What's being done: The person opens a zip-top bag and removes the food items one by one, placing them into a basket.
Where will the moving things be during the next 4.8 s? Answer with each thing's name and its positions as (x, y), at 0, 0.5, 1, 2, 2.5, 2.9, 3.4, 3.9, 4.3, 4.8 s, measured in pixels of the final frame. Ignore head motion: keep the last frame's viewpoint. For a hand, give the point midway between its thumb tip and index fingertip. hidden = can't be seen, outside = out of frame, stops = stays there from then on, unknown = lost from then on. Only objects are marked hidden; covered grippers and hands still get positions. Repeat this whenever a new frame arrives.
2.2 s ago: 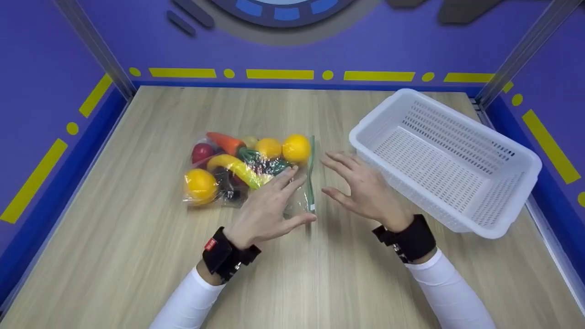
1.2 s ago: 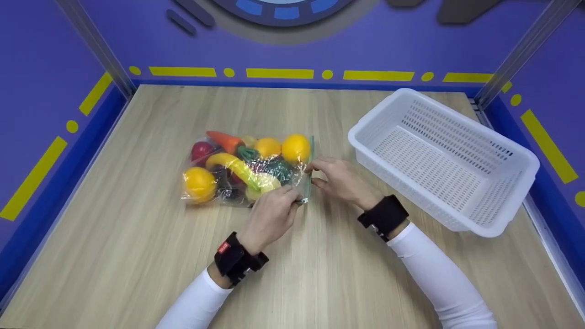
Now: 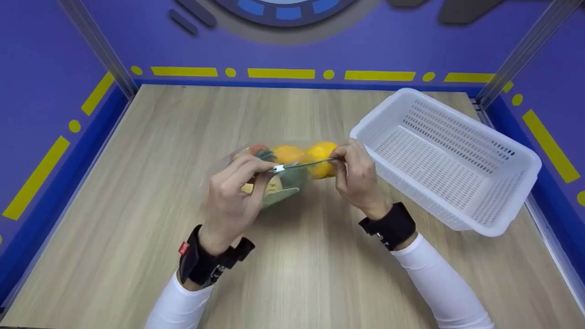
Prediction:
clear zip-top bag of toy food: (274, 175) (299, 174) (296, 174) (296, 178) (294, 179) (296, 179) (301, 178) (303, 176) stops
round yellow-orange citrus fruit: (322, 159) (347, 156) (340, 167) (360, 158) (357, 157) (362, 161) (369, 161) (347, 167) (351, 166) (351, 163)
oval yellow-orange mango: (289, 155) (316, 154) (313, 161) hidden hidden hidden (311, 164) stops
dark green avocado: (299, 175) (318, 173) (315, 182) hidden hidden hidden (322, 190) stops
yellow banana: (251, 162) (269, 162) (263, 164) stops
left hand: (279, 173) (265, 141) (253, 137) (263, 141) (265, 144) (260, 143) (259, 143) (258, 141) stops
right hand: (333, 158) (361, 135) (336, 130) (272, 136) (267, 140) (280, 140) (304, 143) (342, 143) (365, 146) (394, 146)

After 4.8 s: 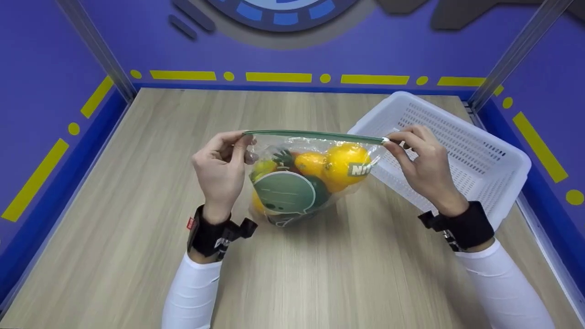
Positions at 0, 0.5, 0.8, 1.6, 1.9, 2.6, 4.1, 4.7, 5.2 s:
round yellow-orange citrus fruit: (347, 164) (348, 166) (346, 167) (340, 171) (339, 170) (340, 188) stops
left hand: (254, 140) (257, 141) (257, 141) (257, 141) (257, 141) (262, 144) (262, 144) (280, 126) (292, 147)
right hand: (389, 147) (388, 146) (356, 147) (327, 148) (329, 149) (330, 181) (335, 157) (332, 164) (331, 166)

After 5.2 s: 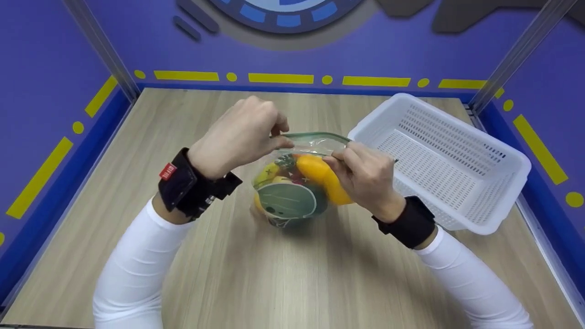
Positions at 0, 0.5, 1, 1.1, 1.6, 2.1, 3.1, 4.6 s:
clear zip-top bag of toy food: (301, 178) (303, 177) (308, 178) (309, 179) (309, 191) (306, 182) (306, 178) (318, 178)
round yellow-orange citrus fruit: (340, 186) (341, 193) (346, 198) (346, 199) (342, 210) (328, 196) (331, 186) (390, 146)
oval yellow-orange mango: (314, 167) (316, 169) (317, 171) (318, 172) (315, 180) (309, 166) (309, 163) (318, 166)
left hand: (295, 146) (296, 132) (300, 132) (301, 133) (305, 153) (299, 146) (297, 145) (294, 147)
right hand: (333, 166) (337, 181) (333, 177) (334, 181) (341, 217) (327, 201) (330, 191) (384, 146)

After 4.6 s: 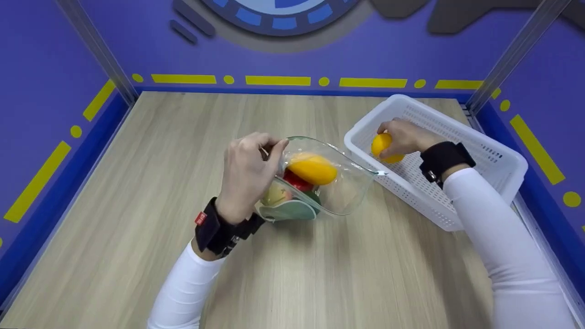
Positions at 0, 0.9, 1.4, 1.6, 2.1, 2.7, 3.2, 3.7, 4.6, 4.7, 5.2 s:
clear zip-top bag of toy food: (313, 180) (314, 181) (312, 182) (303, 182) (300, 184) (302, 184) (299, 184) (309, 183) (314, 183) (314, 183) (311, 179)
round yellow-orange citrus fruit: (386, 147) (379, 157) stops
oval yellow-orange mango: (313, 168) (313, 170) (313, 172) (311, 173) (308, 171) (301, 170) (303, 177) (360, 170) (406, 137) (403, 134) (391, 143)
right hand: (381, 148) (384, 134) (340, 171) (320, 187) (314, 181) (310, 172) (310, 180) (350, 164) (406, 142) (405, 141) (395, 149)

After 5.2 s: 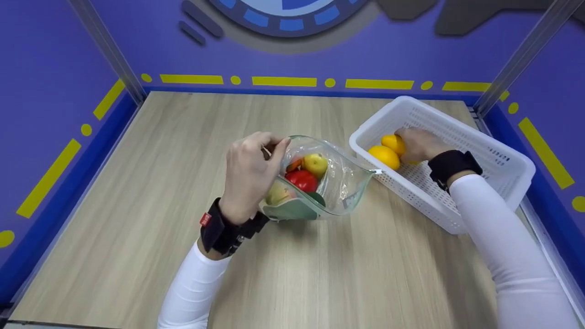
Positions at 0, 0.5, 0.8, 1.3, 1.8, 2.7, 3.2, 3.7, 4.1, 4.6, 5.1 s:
dark green avocado: (314, 199) (317, 199) (318, 200) (319, 199) (316, 199) (318, 203) (337, 199) (399, 171) (418, 157) (411, 170) (415, 176)
left hand: (290, 148) (291, 149) (292, 149) (293, 150) (294, 152) (299, 157) (299, 154) stops
right hand: (400, 151) (393, 130) (370, 140) (320, 189) (308, 200) (318, 197) (329, 204) (388, 177) (408, 164) (409, 173) (404, 162)

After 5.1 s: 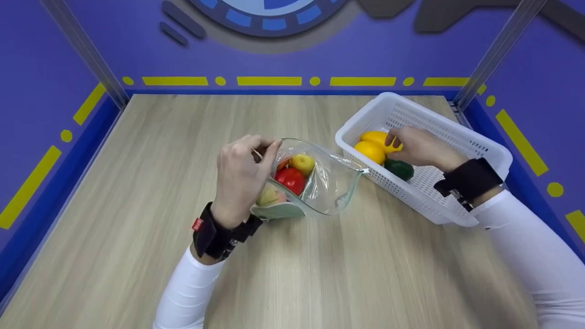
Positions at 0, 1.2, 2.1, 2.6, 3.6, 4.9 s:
clear zip-top bag of toy food: (305, 180) (302, 184) (301, 184) (298, 184) (290, 186) (303, 184)
yellow banana: hidden hidden hidden (278, 176) (298, 166) (405, 111)
right hand: (389, 156) (271, 183) (276, 181) (288, 184) (301, 175) (423, 120)

